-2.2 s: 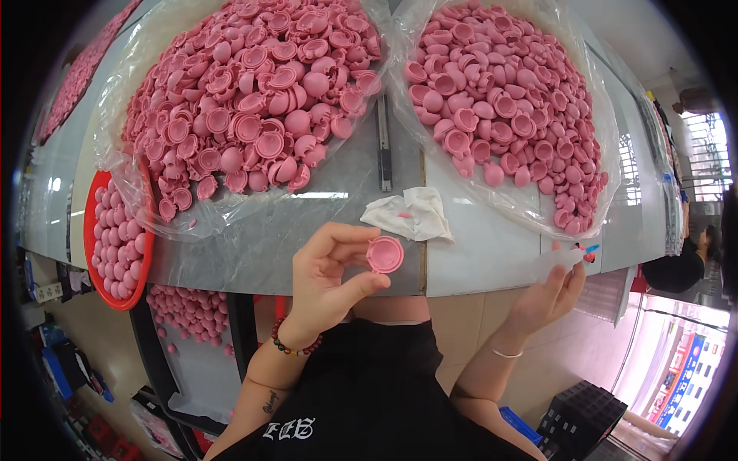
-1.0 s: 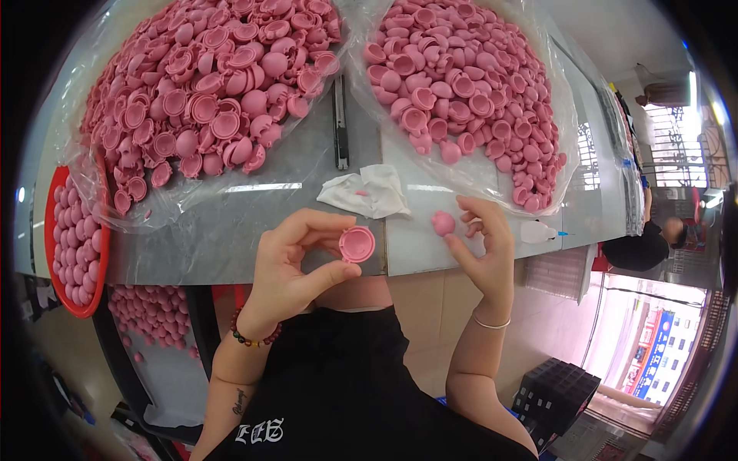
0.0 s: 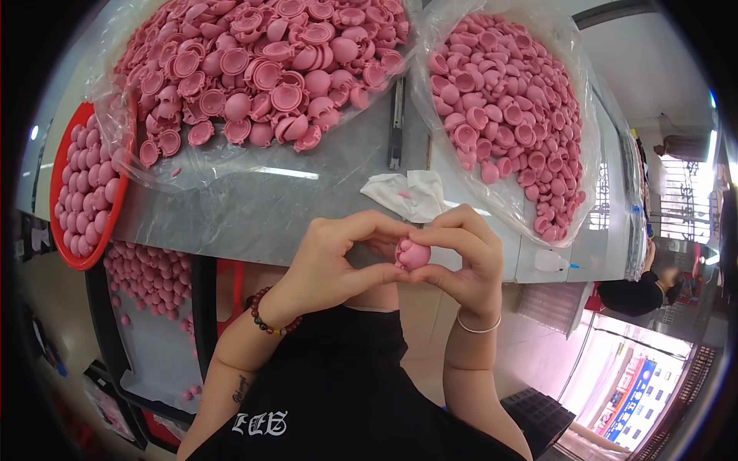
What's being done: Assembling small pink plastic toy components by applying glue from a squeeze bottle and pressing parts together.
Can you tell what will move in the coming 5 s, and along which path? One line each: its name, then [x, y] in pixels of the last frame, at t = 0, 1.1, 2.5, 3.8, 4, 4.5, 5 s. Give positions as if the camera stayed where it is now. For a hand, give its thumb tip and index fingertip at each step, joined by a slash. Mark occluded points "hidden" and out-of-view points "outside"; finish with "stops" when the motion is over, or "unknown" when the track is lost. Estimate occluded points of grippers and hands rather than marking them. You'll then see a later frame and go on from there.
pink hollow half shell: [404, 255] [411, 258] [402, 256] [362, 227] [352, 236] [105, 198] [106, 208]
pink molded toy face half: [415, 254] [422, 257] [406, 251] [365, 224] [359, 236] [108, 196] [107, 208]
left hand: [399, 272]/[406, 233] [405, 268]/[406, 225] [395, 272]/[392, 249] [366, 262]/[362, 195] [362, 275]/[352, 211] [110, 198]/[98, 182] [91, 214]/[93, 189]
right hand: [409, 279]/[422, 232] [396, 270]/[418, 236] [420, 264]/[409, 252] [415, 225]/[415, 193] [443, 222]/[447, 198] [575, 283]/[581, 278] [553, 251]/[566, 252]

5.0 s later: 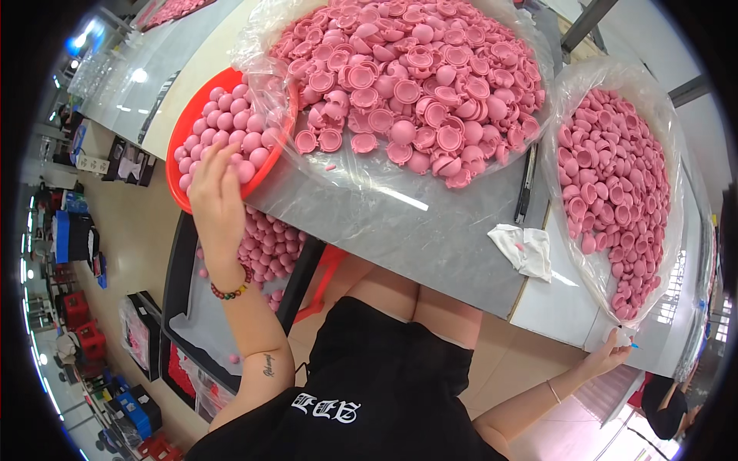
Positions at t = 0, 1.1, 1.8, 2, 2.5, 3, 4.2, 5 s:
glue squeeze bottle with blue tip: [619, 339] [552, 303] [554, 286] [584, 285] [567, 302] [567, 302] [625, 333] [619, 333]
pink hollow half shell: [363, 143] [498, 275] [489, 280] [497, 275] [500, 279] [501, 281] [497, 276] [490, 278]
left hand: [226, 169]/[232, 149] [485, 292]/[497, 284] [482, 299]/[486, 262] [489, 296]/[500, 257] [491, 296]/[502, 258] [491, 297]/[503, 260] [488, 299]/[493, 254] [482, 298]/[487, 256]
right hand: [620, 330]/[630, 334] [552, 321]/[520, 292] [570, 301]/[543, 272] [585, 303]/[577, 268] [573, 313]/[545, 285] [577, 313]/[550, 284] [629, 335]/[639, 331] [613, 293]/[622, 290]

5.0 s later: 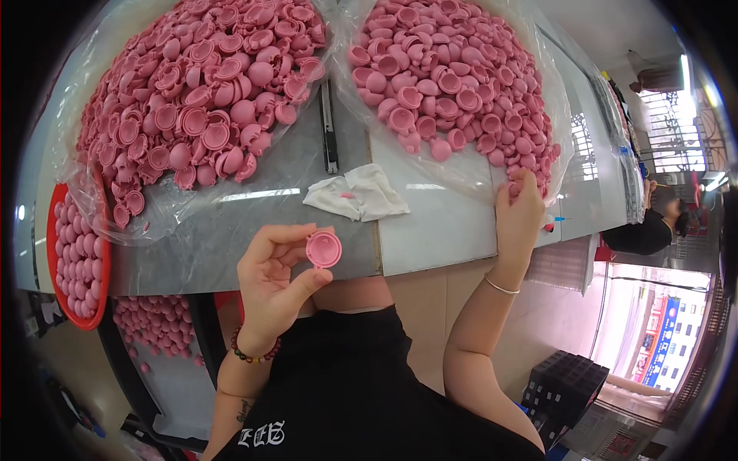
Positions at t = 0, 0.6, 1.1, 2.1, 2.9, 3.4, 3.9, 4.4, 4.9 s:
pink hollow half shell: [324, 249] [328, 250] [341, 254] [340, 274] [343, 284] [337, 295] [338, 289] [352, 279] [326, 266]
pink molded toy face half: [518, 181] [458, 218] [445, 234] [347, 269] [350, 284] [338, 294] [339, 284] [352, 274] [326, 263]
left hand: [329, 273]/[311, 228] [333, 275]/[315, 228] [346, 285]/[328, 234] [345, 305]/[339, 247] [337, 300]/[314, 267] [345, 325]/[317, 270] [338, 325]/[326, 279] [355, 298]/[347, 256] [341, 289]/[312, 247]
right hand: [507, 184]/[516, 176] [460, 229]/[462, 207] [434, 246]/[443, 215] [326, 280]/[338, 258] [320, 310]/[335, 267] [345, 323]/[332, 283] [356, 299]/[339, 286] [336, 295]/[356, 234] [404, 220]/[406, 201]

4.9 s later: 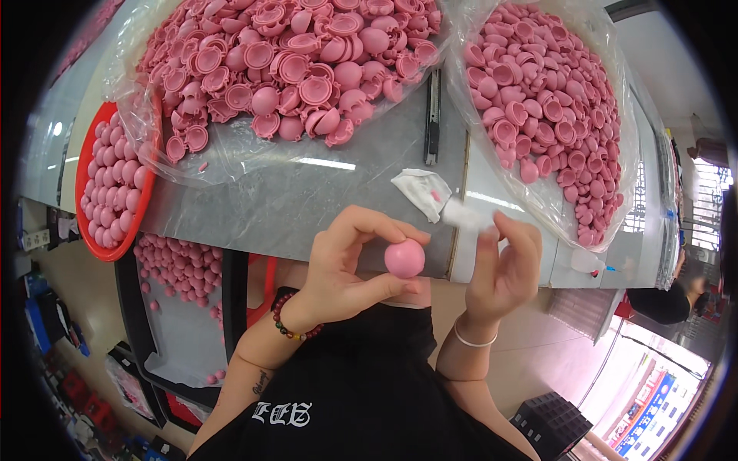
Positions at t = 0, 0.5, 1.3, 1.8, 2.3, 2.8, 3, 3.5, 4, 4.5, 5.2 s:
pink hollow half shell: [195, 137] [195, 137] [195, 137] [190, 144] [406, 246] [422, 247] [427, 245] [423, 245] [403, 230] [422, 241] [390, 227]
left hand: [412, 284]/[396, 235] [410, 276]/[393, 229] [135, 170]/[129, 154] [208, 142]/[195, 139] [409, 264]/[427, 237] [413, 254]/[436, 223] [419, 268]/[432, 222] [421, 271]/[418, 220] [405, 253]/[399, 204] [421, 267]/[419, 211] [395, 261]/[383, 203]
right hand: [487, 231]/[497, 214] [456, 232]/[457, 225] [451, 240]/[459, 221] [468, 242]/[467, 237] [425, 276]/[443, 254] [425, 258]/[434, 249] [436, 258]/[437, 250] [434, 258]/[439, 249] outside unknown

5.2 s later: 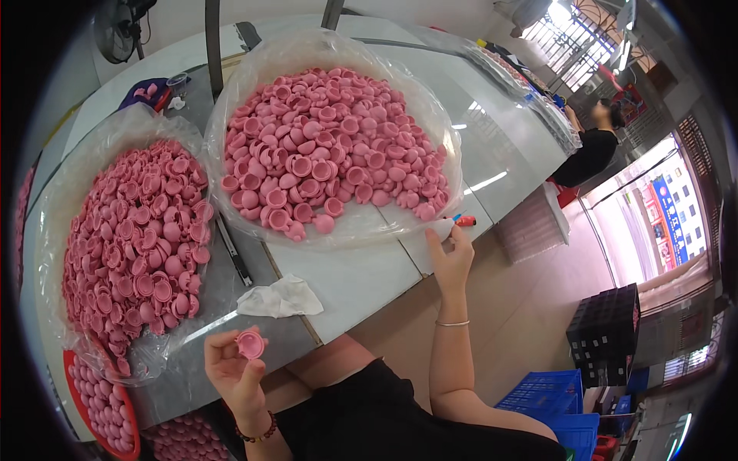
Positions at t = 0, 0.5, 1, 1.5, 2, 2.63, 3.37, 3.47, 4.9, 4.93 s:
glue squeeze bottle with blue tip: [441, 229] [315, 281] [319, 291] [307, 312] [305, 312] [320, 300] [379, 256] [406, 244] [419, 240] [419, 240]
pink hollow half shell: [250, 343] [245, 343] [278, 335] [278, 335] [281, 336] [278, 336] [271, 340] [271, 347] [286, 340] [285, 339]
pink molded toy face half: [324, 224] [324, 224] [324, 224] [324, 224] [324, 224] [324, 224] [324, 224] [324, 224] [325, 241] [319, 258]
left hand: [263, 362]/[240, 331] [257, 363]/[233, 332] [284, 355]/[248, 331] [285, 355]/[255, 328] [289, 358]/[254, 331] [286, 358]/[251, 335] [277, 362]/[246, 337] [274, 373]/[243, 344] [287, 362]/[265, 330] [286, 362]/[264, 329]
right hand: [427, 234]/[443, 223] [324, 287]/[301, 260] [327, 290]/[302, 279] [300, 311]/[289, 307] [296, 312]/[284, 303] [313, 296]/[296, 292] [401, 261]/[369, 232] [417, 250]/[407, 218] [327, 246]/[327, 223] [322, 266]/[319, 242]

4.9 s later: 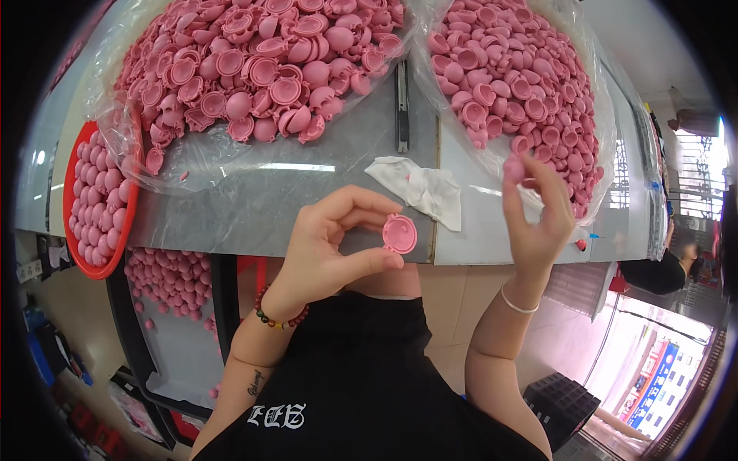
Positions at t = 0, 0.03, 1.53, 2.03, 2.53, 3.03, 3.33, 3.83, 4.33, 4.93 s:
pink hollow half shell: [399, 234] [399, 233] [401, 244] [397, 236] [404, 232] [402, 238] [406, 242] [404, 242] [407, 245] [378, 243]
pink molded toy face half: [514, 169] [505, 181] [410, 241] [403, 232] [410, 230] [408, 236] [405, 237] [405, 237] [407, 240] [378, 237]
left hand: [399, 262]/[395, 211] [398, 261]/[395, 209] [405, 267]/[404, 220] [400, 269]/[400, 207] [397, 244]/[406, 201] [397, 251]/[404, 211] [392, 260]/[387, 217] [394, 258]/[394, 235] [397, 260]/[394, 232] [383, 285]/[373, 212]
right hand: [507, 175]/[521, 155] [496, 189]/[510, 166] [410, 273]/[421, 222] [386, 246]/[416, 217] [394, 250]/[416, 207] [390, 260]/[412, 213] [403, 261]/[404, 222] [418, 254]/[407, 234] [416, 257]/[413, 232] [421, 213]/[436, 182]

